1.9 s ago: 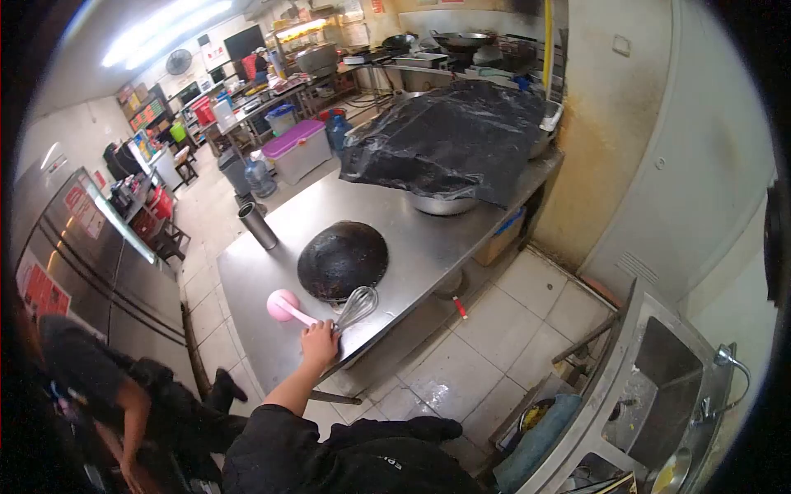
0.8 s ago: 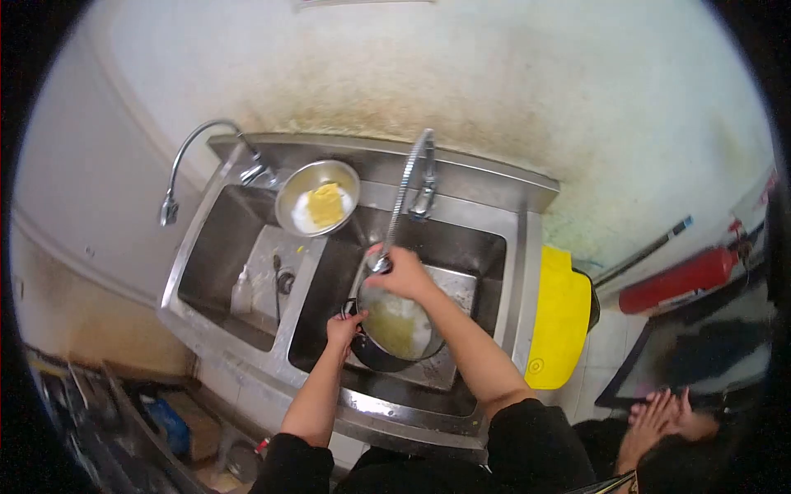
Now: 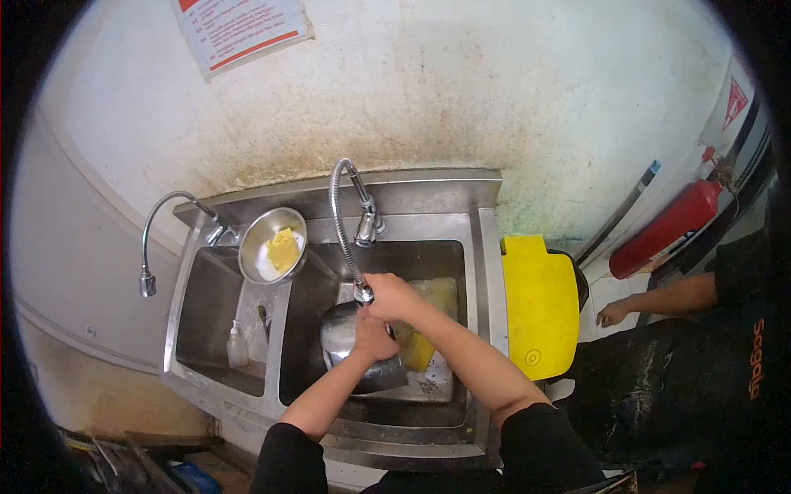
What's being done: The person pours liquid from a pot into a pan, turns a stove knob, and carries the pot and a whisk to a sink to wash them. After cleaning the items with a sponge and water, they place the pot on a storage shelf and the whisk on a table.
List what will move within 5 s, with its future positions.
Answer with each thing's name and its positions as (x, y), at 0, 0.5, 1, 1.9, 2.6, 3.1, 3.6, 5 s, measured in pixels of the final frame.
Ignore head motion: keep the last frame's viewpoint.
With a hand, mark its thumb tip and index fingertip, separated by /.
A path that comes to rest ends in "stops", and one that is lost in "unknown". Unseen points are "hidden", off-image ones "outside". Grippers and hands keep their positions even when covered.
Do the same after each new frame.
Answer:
steel pot: (361, 350) (337, 346) (343, 362) (312, 370) (319, 346) (347, 352) (337, 341) (327, 344)
yellow sponge: (283, 249) (283, 249) (283, 249) (274, 248) (353, 348) (358, 343) (363, 338) (356, 344)
flexible spray faucet: (340, 228) (345, 231) (367, 228) (352, 233) stops
left hand: (401, 339)/(391, 310) (384, 357)/(383, 316) (354, 377)/(328, 337) (341, 381)/(315, 345) (316, 374)/(279, 330) (342, 381)/(309, 338) (319, 375)/(283, 329) (315, 373)/(284, 322)
right hand: (367, 307)/(364, 285) (361, 323)/(357, 296) (388, 301)/(382, 270) (272, 256)/(279, 244) (359, 362)/(351, 345) (327, 357)/(319, 369) (372, 358)/(368, 344) (362, 360)/(351, 350)

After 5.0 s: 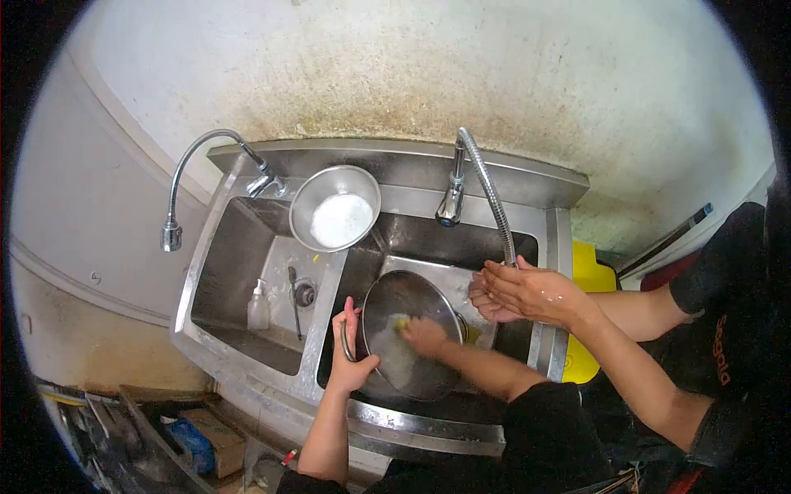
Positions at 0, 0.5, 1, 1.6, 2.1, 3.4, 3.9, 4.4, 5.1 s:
steel pot: (409, 335) (402, 348) (414, 346) (416, 330) (427, 342) (431, 347) (427, 339) (447, 335) (439, 326)
yellow sponge: (402, 325) (408, 322) (416, 318) (454, 328) (405, 307) (341, 226) stops
flexible spray faucet: (491, 198) (491, 198) (491, 198) (491, 198) (491, 198) (491, 198) (491, 198) (448, 196) (477, 235)
left hand: (378, 362)/(350, 302) (413, 317)/(400, 291) (393, 323)/(363, 314) (401, 336)/(367, 308) (428, 370)/(453, 340) (433, 341)/(412, 308) (423, 332)/(402, 303) (415, 330)/(398, 288) (413, 344)/(381, 291)
right hand: (408, 344)/(397, 331) (408, 324)/(392, 322) (406, 328)/(417, 319) (431, 341)/(447, 329) (418, 317)/(415, 305) (430, 287)/(424, 288) (396, 282)/(392, 291) (419, 269)/(418, 261) (451, 315)/(445, 309)

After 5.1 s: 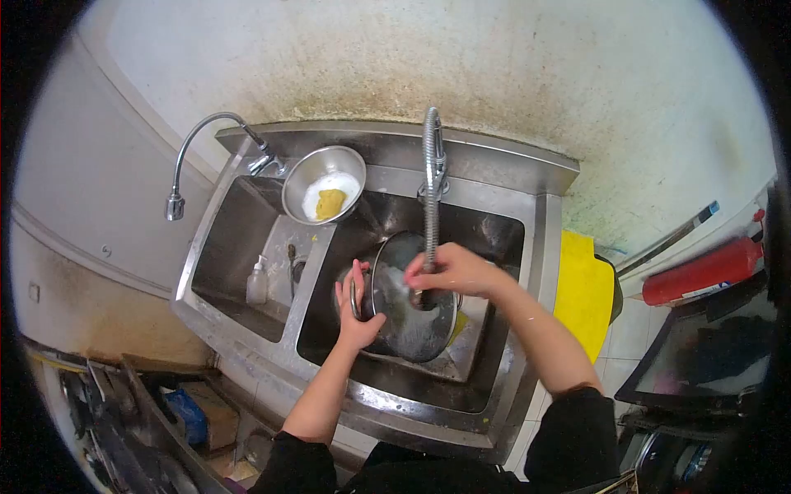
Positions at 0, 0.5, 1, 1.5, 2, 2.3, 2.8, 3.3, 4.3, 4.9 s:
steel pot: (408, 300) (352, 327) (358, 320) (415, 321) (404, 321) (410, 319) (400, 317) (384, 313) (412, 338) (402, 338)
flexible spray faucet: (431, 204) (450, 175) (451, 167) (423, 173) (408, 185) (405, 194) (434, 185) (435, 192) (417, 175) (427, 176)
left hand: (382, 317)/(353, 261) (391, 343)/(387, 291) (428, 356)/(446, 330) (365, 331)/(332, 274) (346, 334)/(317, 272) (353, 332)/(324, 271) (347, 338)/(321, 273) (411, 334)/(413, 282) (403, 405)/(432, 407) (375, 399)/(417, 403)
right hand: (413, 287)/(409, 281) (436, 243)/(435, 234) (444, 252)/(443, 242) (391, 239)/(390, 230) (373, 259)/(374, 254) (363, 265)/(361, 260) (428, 254)/(428, 246) (418, 266)/(415, 257) (417, 249)/(417, 240) (443, 263)/(439, 254)

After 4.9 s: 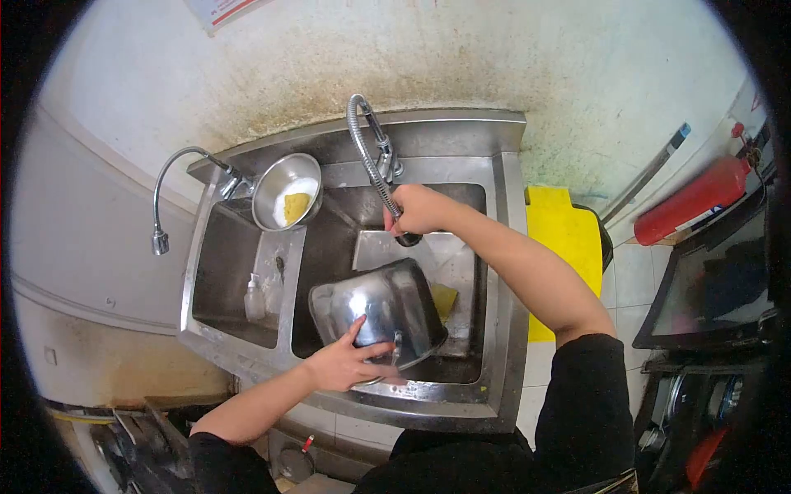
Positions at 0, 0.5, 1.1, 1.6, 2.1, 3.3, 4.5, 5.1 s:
steel pot: (377, 319) (413, 298) (384, 278) (392, 293) (384, 299) (353, 298) (396, 298) (287, 285)
flexible spray faucet: (367, 161) (343, 171) (366, 179) (341, 178) (349, 171) (365, 161) (336, 172) (373, 166)
left hand: (363, 382)/(403, 380) (370, 292)/(362, 262) (326, 303)/(294, 256) (334, 308)/(317, 260) (326, 320)/(299, 266) (281, 308)/(280, 311) (360, 294)/(341, 254) (303, 368)/(325, 319)
right hand: (397, 238)/(392, 231) (341, 250)/(340, 244) (387, 258)/(386, 251) (340, 254)/(340, 249) (372, 248)/(370, 243) (383, 236)/(383, 227) (355, 235)/(357, 226) (389, 276)/(388, 268)

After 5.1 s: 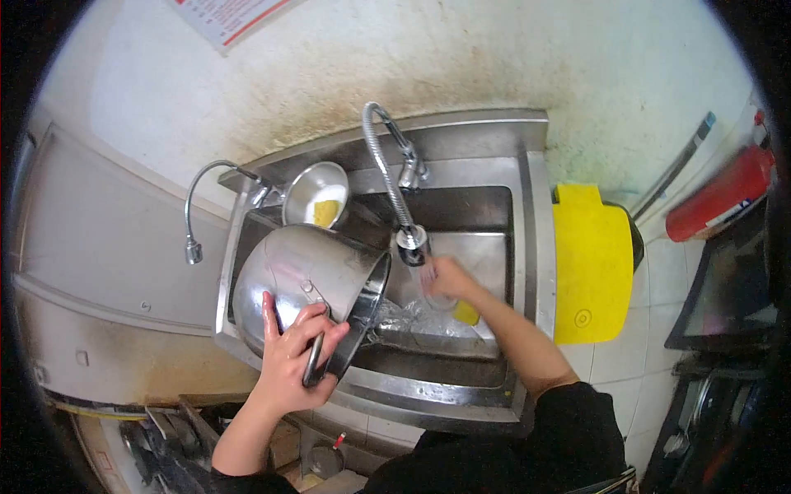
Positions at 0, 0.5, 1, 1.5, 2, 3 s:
steel pot: (311, 296) (251, 287) (211, 372) outside hidden hidden
left hand: (326, 373)/(346, 328) (293, 396)/(310, 385) (305, 456)/(311, 451) outside unknown
right hand: (416, 281)/(416, 274) (412, 260)/(416, 256) (390, 188)/(394, 179) (368, 357)/(364, 344) outside unknown

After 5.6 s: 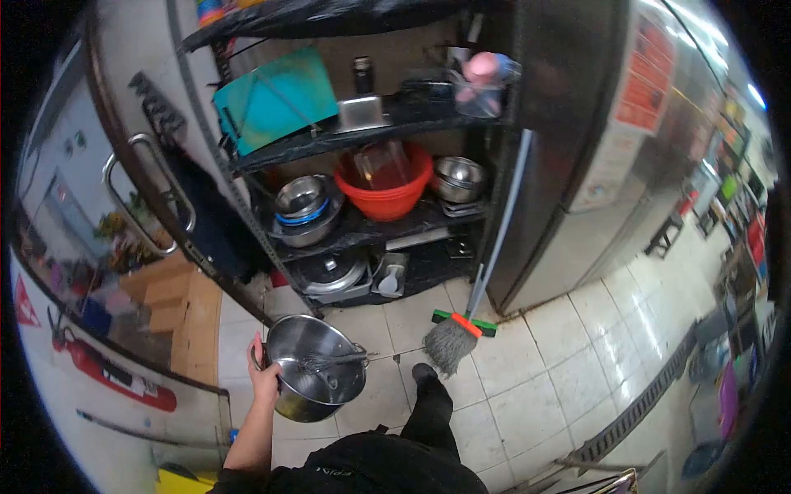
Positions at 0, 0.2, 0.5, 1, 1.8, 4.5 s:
steel pot: hidden hidden (283, 347) (286, 359) (249, 341) hidden
metal whisk: hidden hidden (294, 332) (289, 343) (252, 328) hidden
black frying pan: hidden hidden (478, 300) (411, 269) (279, 192) hidden

